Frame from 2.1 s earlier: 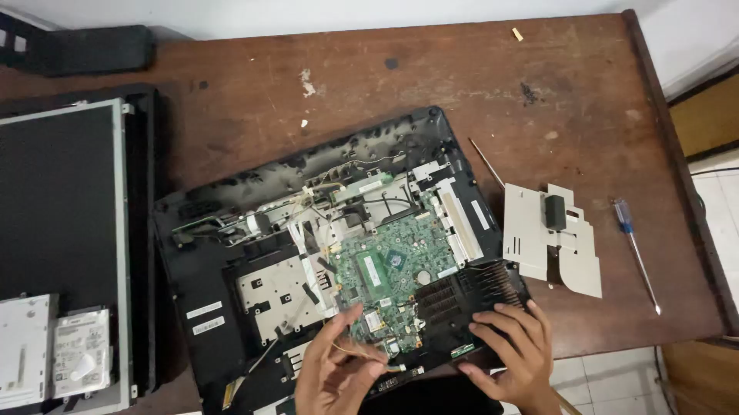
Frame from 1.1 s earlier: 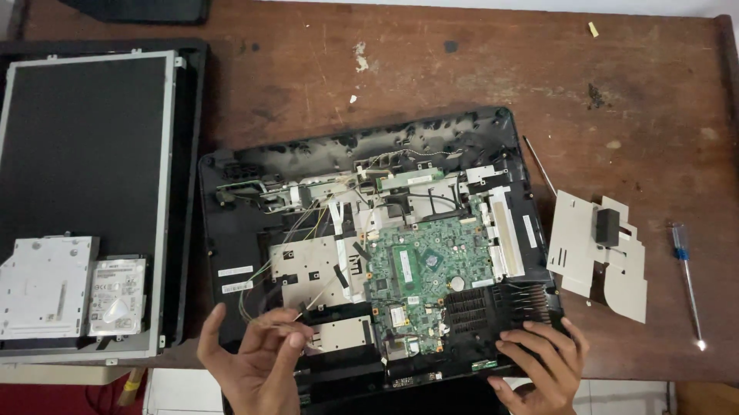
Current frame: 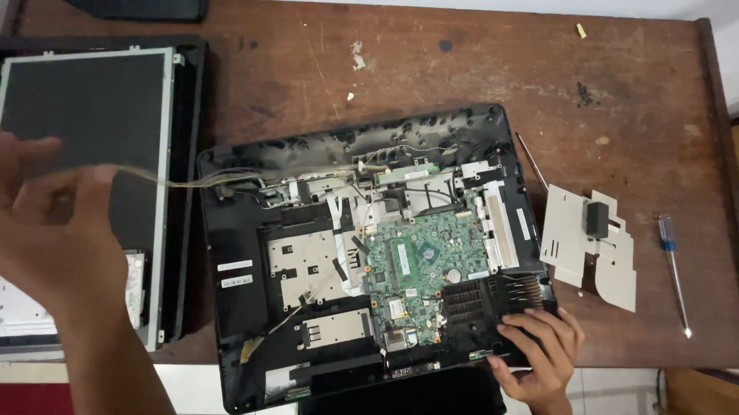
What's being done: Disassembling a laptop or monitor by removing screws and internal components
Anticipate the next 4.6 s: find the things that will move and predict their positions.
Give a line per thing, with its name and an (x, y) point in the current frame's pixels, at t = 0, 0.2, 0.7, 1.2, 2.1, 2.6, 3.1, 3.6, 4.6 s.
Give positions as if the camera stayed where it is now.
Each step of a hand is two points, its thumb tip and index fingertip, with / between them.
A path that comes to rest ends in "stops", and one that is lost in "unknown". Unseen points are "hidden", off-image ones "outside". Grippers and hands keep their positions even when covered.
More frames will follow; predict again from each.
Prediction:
thin multicolored wire bundle: (202, 182) (192, 170) (223, 178) (246, 171) stops
metal heatsink plate with black foam block: (590, 244) (590, 244) (590, 244) (590, 244) (591, 243) (615, 241) (486, 283) (443, 282) (420, 275)
left hand: (99, 166)/(18, 139) (78, 133)/(53, 123) (164, 132)/(154, 116) (283, 327)/(304, 310) (378, 315)/(340, 265) (380, 316)/(342, 266) (382, 318)/(355, 269) (421, 336)/(407, 303) (411, 322)/(395, 301)
right hand: (495, 353)/(500, 331) (494, 354)/(500, 329) (496, 357)/(502, 331) (511, 346)/(505, 330) (595, 239)/(596, 205) (630, 241)/(633, 200) (504, 284)/(495, 241) (458, 282)/(448, 256) (433, 272)/(424, 253)

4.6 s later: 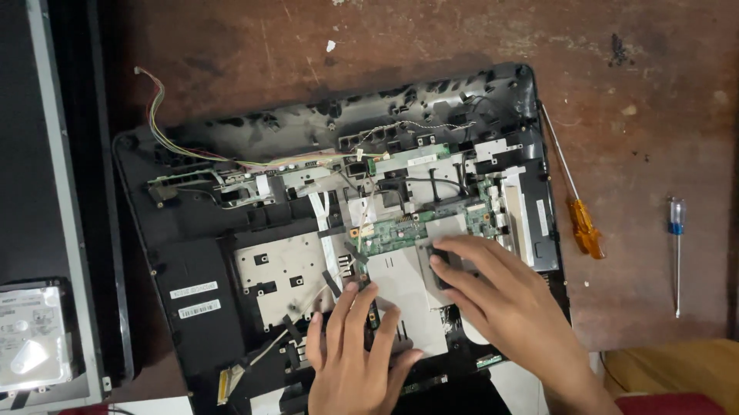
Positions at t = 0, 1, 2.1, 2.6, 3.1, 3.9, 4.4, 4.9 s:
orange-handled screwdriver: (573, 187) (573, 187) (573, 192) (725, 217) (611, 237) (514, 238) (500, 304) (517, 329)
left hand: (418, 346)/(396, 314) (417, 340)/(393, 304) (473, 344)/(442, 281) (463, 332)/(447, 281) (460, 329)/(447, 283) stops
right hand: (445, 288)/(434, 264) (439, 278)/(428, 255) (580, 241)/(601, 216) outside (697, 233)/outside (523, 233)/(585, 169) (491, 303)/(544, 284) (551, 350)/(540, 297)

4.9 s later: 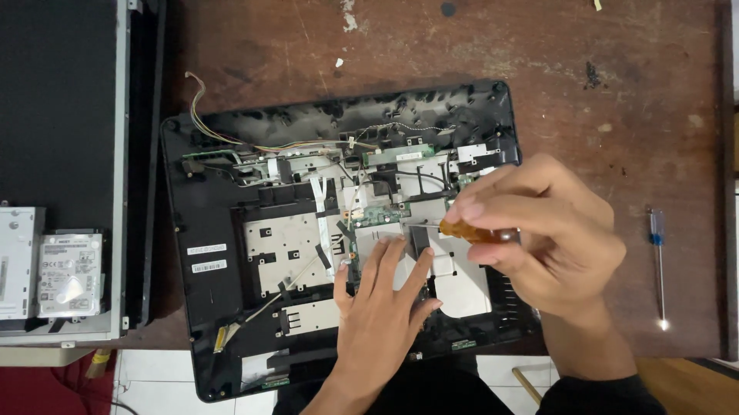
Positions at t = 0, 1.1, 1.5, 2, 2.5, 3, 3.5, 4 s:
orange-handled screwdriver: (448, 228) (461, 250) (463, 232) (472, 234) (461, 242) (446, 210) (442, 218) (440, 225)
right hand: (475, 249)/(469, 209) (520, 251)/(465, 250) (521, 233)/(472, 225) (511, 253)/(493, 218) (491, 254)/(453, 240) (442, 224)/(450, 164) (436, 239)/(453, 189) (445, 245)/(451, 210)

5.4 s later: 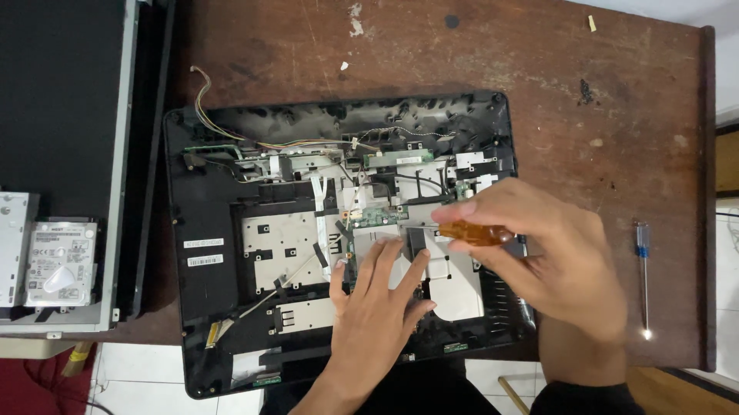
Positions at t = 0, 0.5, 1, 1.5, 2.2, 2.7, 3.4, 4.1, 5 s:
right hand: (453, 248)/(457, 210) (446, 244)/(450, 191) (437, 258)/(478, 222) (456, 253)/(445, 223) (463, 230)/(447, 192) (435, 242)/(453, 222) (453, 249)/(454, 217) (463, 235)/(455, 188) (457, 235)/(457, 207)

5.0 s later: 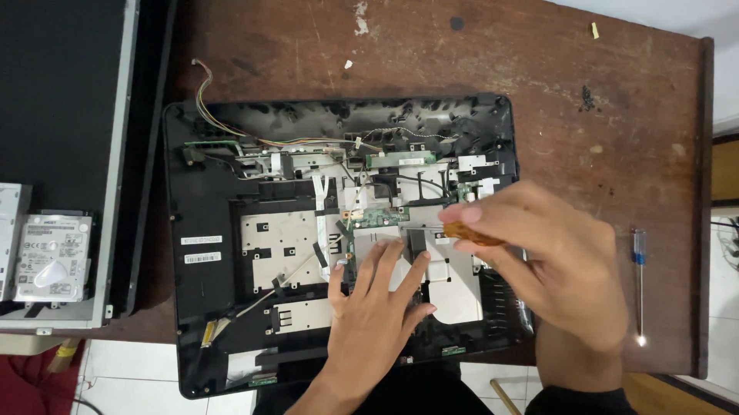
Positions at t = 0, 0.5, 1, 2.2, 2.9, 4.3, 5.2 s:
orange-handled screwdriver: (450, 231) (448, 234) (454, 232) (484, 213) (495, 197) (485, 218) (476, 230)
right hand: (463, 242)/(466, 214) (462, 247)/(454, 210) (447, 246)/(468, 209) (487, 224)/(512, 168) (501, 203)/(524, 153) (473, 233)/(501, 198) (460, 246)/(482, 225)

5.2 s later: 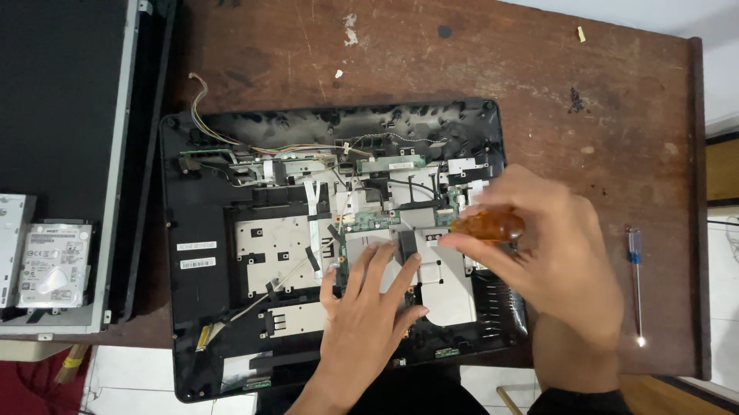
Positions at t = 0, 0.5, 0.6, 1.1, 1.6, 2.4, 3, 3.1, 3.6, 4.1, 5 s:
orange-handled screwdriver: (460, 227) (462, 229) (465, 228) (460, 217) (459, 224) (461, 230) (461, 217) (463, 216) (458, 229) (477, 225) (447, 213)
right hand: (444, 243)/(466, 222) (483, 242)/(471, 207) (482, 245)/(480, 210) (451, 239)/(471, 184) (448, 240)/(477, 205) (470, 248)/(481, 206) (475, 225)/(467, 175) (478, 227)/(471, 179) (460, 242)/(461, 211) (461, 238)/(477, 189) (430, 222)/(448, 207)

